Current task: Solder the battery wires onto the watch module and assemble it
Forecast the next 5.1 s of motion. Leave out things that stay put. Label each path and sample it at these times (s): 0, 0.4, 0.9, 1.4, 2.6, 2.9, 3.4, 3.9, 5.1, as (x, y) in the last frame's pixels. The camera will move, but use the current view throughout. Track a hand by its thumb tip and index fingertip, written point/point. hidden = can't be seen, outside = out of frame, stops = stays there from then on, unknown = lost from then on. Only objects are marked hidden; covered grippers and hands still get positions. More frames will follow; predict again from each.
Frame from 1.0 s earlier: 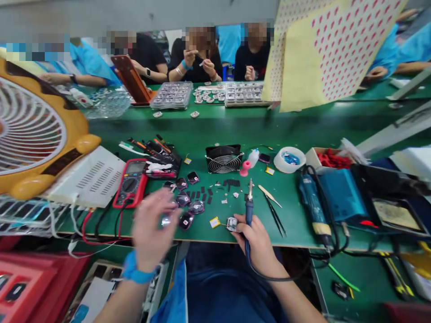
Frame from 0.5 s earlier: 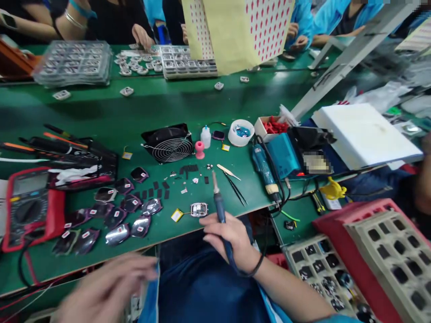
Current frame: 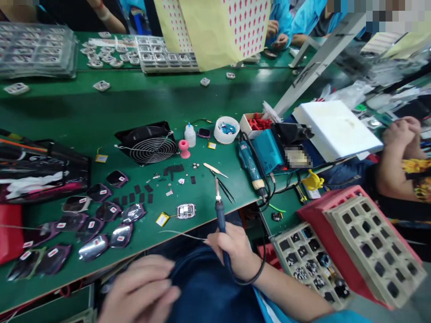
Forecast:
dark blue soldering iron: (222, 223) (213, 221) (238, 158) (243, 221) (218, 217) (216, 217) (231, 199) (236, 179) (238, 182)
thin solder wire: (176, 233) (199, 244) (168, 220) (171, 223) (175, 219) (176, 219) (165, 224) (118, 238) hidden
left hand: (167, 267)/(171, 272) (189, 246)/(195, 245) (166, 219)/(166, 224) (169, 224)/(171, 230) (174, 221)/(179, 221) (175, 221)/(179, 221) (160, 226)/(164, 227) (178, 218)/(183, 210) (138, 228)/(143, 224)
right hand: (209, 241)/(208, 247) (206, 249)/(206, 236) (233, 163)/(232, 153) (234, 229)/(235, 217) (203, 216)/(206, 221) (205, 219)/(205, 217) (229, 206)/(225, 194) (219, 191)/(222, 192) (219, 196)/(221, 196)

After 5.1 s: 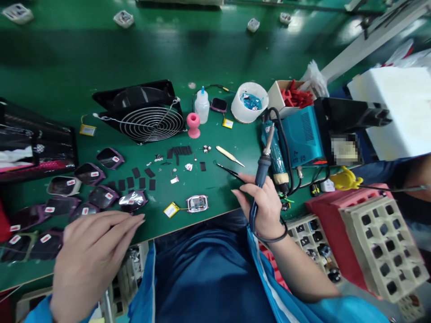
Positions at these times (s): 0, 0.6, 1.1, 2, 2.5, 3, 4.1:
dark blue soldering iron: (261, 177) (233, 202) (233, 204) (253, 230) (241, 232) stops
left hand: (136, 223)/(142, 218) (135, 234)/(142, 224) (124, 237)/(128, 231) (179, 212)/(183, 215) (182, 215)/(186, 218) stops
right hand: (233, 190)/(238, 191) (222, 223)/(212, 220) (221, 222)/(212, 219) (243, 239)/(246, 223) (225, 231)/(227, 232) (220, 227)/(222, 231) (223, 228)/(225, 234)

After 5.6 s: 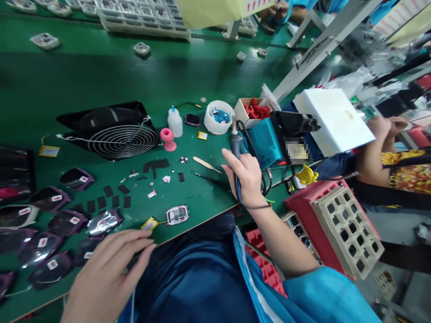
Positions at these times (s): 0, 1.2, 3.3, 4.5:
dark blue soldering iron: (236, 160) (221, 208) (252, 229) (236, 238)
black tweezers: (214, 181) (102, 255) (140, 246) (143, 247)
right hand: (222, 165)/(219, 157) (198, 227)/(204, 231) (220, 235)/(222, 222) (198, 235)/(207, 234)

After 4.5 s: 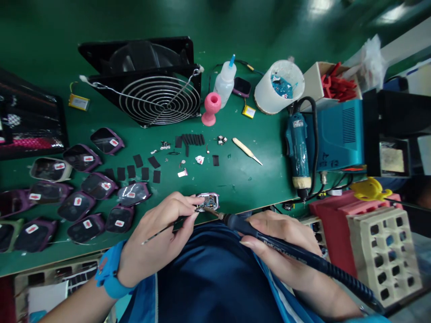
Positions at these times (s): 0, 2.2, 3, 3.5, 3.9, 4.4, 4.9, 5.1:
dark blue soldering iron: (273, 243) outside stops
watch module with wired yellow battery: (208, 202) (217, 225) (205, 205) (210, 206) (223, 220) (235, 266) (231, 273) (232, 272)
black tweezers: (170, 225) (195, 240) (263, 181) stops
right hand: (243, 240)/(245, 235) (211, 253)/(196, 240) (204, 214)/(204, 209) (205, 214)/(206, 205) (229, 238)/(231, 223) (229, 286)/(230, 257) (228, 294)/(223, 267) (227, 292)/(225, 264)

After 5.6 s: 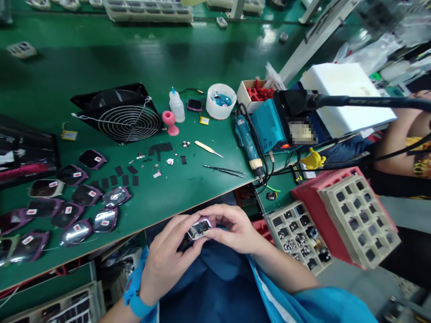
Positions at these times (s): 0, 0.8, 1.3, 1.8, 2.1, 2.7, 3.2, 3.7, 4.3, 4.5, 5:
watch module with wired yellow battery: (199, 229) (205, 237) (205, 239) (206, 240) (203, 235) (203, 236) (204, 238) (204, 240) (204, 240) (204, 233) (190, 228)
left hand: (202, 236)/(204, 216) (213, 253)/(204, 225) (215, 257)/(206, 228) (215, 254)/(206, 227) (207, 241)/(205, 225) (207, 239)/(204, 225) (210, 242)/(203, 226) (211, 245)/(204, 228) (211, 245)/(203, 228) (208, 238)/(201, 224) (189, 223)/(190, 214)
right hand: (205, 239)/(198, 217) (213, 250)/(206, 222) (214, 254)/(206, 226) (214, 254)/(207, 224) (215, 242)/(205, 223) (214, 241)/(206, 221) (215, 242)/(206, 224) (216, 245)/(207, 224) (216, 244)/(207, 224) (212, 235)/(206, 217) (194, 221)/(190, 213)

